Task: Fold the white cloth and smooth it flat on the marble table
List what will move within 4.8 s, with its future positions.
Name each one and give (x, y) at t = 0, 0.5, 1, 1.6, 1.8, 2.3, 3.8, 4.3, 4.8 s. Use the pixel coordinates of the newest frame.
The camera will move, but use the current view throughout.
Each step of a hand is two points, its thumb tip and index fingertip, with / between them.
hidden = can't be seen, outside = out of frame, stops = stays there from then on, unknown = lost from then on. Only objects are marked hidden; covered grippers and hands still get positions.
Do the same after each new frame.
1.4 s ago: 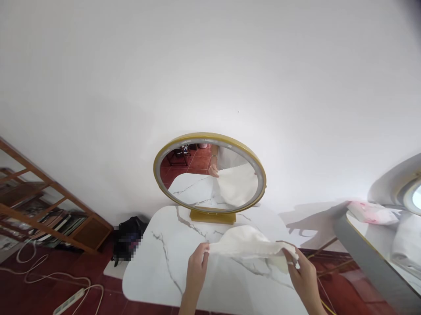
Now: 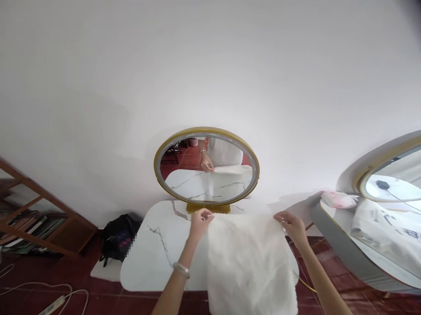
white cloth: (250, 262) (242, 254) (243, 246) (245, 241) (244, 239) (253, 232) (262, 251) (256, 258) (248, 250)
left hand: (212, 216)/(212, 217) (217, 224)/(219, 223) (228, 231)/(226, 218) (232, 221)/(228, 209) (232, 217)/(230, 208) (244, 205)/(239, 204) (252, 259)/(250, 241) (224, 221)/(227, 223) (234, 227)/(230, 215)
right hand: (275, 216)/(276, 218) (253, 231)/(252, 226) (253, 237)/(246, 224) (238, 226)/(235, 214) (238, 218)/(234, 208) (248, 207)/(249, 200) (266, 249)/(268, 233) (265, 252)/(265, 239) (249, 234)/(252, 221)

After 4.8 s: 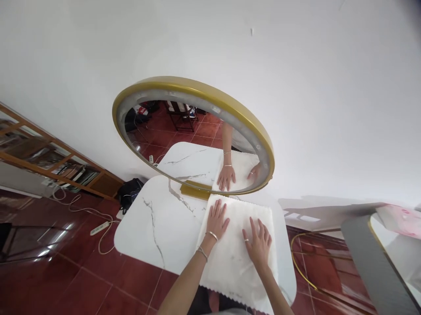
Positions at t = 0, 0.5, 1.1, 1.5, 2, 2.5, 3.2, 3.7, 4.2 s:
white cloth: (237, 249) (199, 233) (164, 208) (156, 216) (150, 232) (158, 213) (189, 237) (231, 252) (188, 244)
left hand: (228, 219)/(226, 205) (192, 208)/(188, 195) (165, 188)/(164, 178) (152, 196)/(149, 188) (155, 218)/(155, 204) (156, 205)/(156, 195) (181, 232)/(181, 218) (220, 250)/(222, 231) (178, 233)/(179, 224)
right hand: (243, 232)/(251, 218) (206, 217)/(208, 204) (172, 193)/(177, 183) (160, 201)/(164, 191) (150, 241)/(151, 224) (158, 216)/(157, 204) (183, 249)/(189, 228) (238, 253)/(253, 243) (194, 239)/(199, 224)

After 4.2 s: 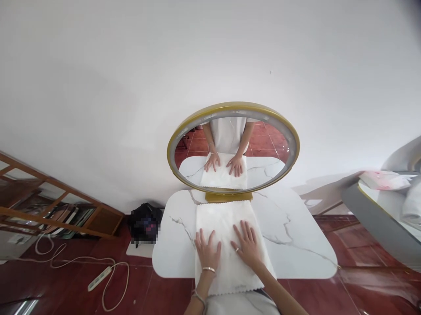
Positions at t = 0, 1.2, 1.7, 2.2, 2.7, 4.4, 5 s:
white cloth: (230, 247) (206, 254) (267, 145) (268, 157) (267, 151) hidden (214, 178)
left hand: (216, 240)/(214, 231) (193, 230)/(197, 228) (251, 106)/(250, 100) (302, 143)/(294, 135) (296, 128)/(286, 123) unknown
right hand: (233, 241)/(235, 225) (238, 229)/(238, 228) (328, 132)/(328, 132) (288, 164)/(296, 157) (302, 146)/(295, 154) unknown

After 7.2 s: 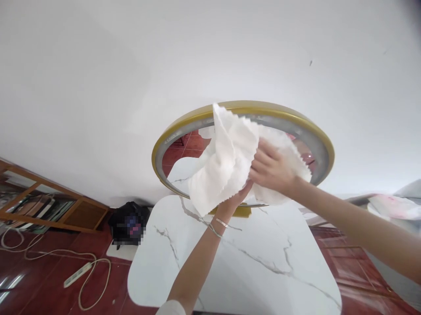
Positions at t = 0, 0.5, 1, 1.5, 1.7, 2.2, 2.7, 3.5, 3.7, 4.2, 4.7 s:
white cloth: (234, 162) (230, 209) (247, 210) (265, 212) (254, 219) (257, 225) (255, 250) (256, 267) (255, 269) (257, 272) (258, 275)
left hand: (250, 183)/(237, 167) (242, 218)/(237, 210) unknown
right hand: (248, 162)/(241, 171) (245, 204)/(234, 206) unknown

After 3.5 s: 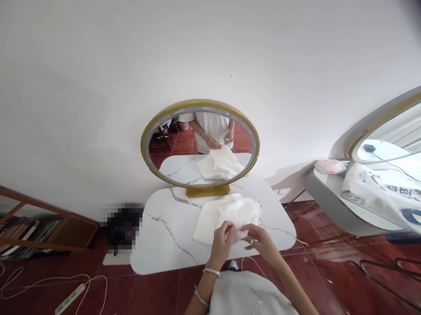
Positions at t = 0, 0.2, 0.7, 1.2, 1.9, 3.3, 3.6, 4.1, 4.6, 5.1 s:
white cloth: (228, 217) (228, 219) (228, 218) (229, 220) (231, 216) (257, 241) (255, 223) (253, 228) (253, 225) (249, 210)
left hand: (234, 227)/(236, 231) (236, 228)/(237, 233) (236, 226)/(237, 231) (244, 233)/(240, 230) (227, 233)/(233, 224) (210, 222)/(209, 224) (222, 198)/(220, 194) (221, 198)/(222, 198) (234, 205)/(230, 194) (235, 187)/(229, 185)
right hand: (244, 237)/(241, 233) (241, 230)/(243, 233) (238, 225)/(239, 230) (241, 221)/(243, 227) (249, 217)/(250, 216) unknown

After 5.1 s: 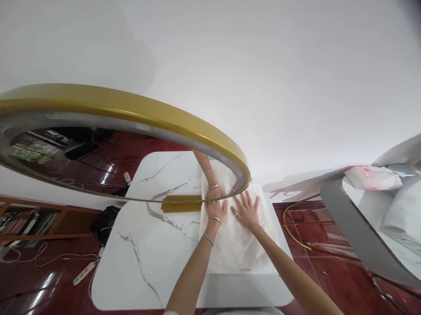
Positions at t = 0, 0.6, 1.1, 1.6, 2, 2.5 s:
white cloth: (238, 232) (246, 228) (247, 242) (251, 234) (248, 269) (243, 257)
left hand: (225, 199)/(219, 194) (241, 205)/(238, 192) (240, 217)/(239, 202) (250, 245)/(253, 228) (238, 266)/(239, 252) (216, 217)/(214, 206)
right hand: (234, 206)/(233, 194) (244, 200)/(244, 189) (254, 240)/(252, 224) (257, 232)/(256, 217) (258, 268)/(258, 250) (248, 239)/(251, 226)

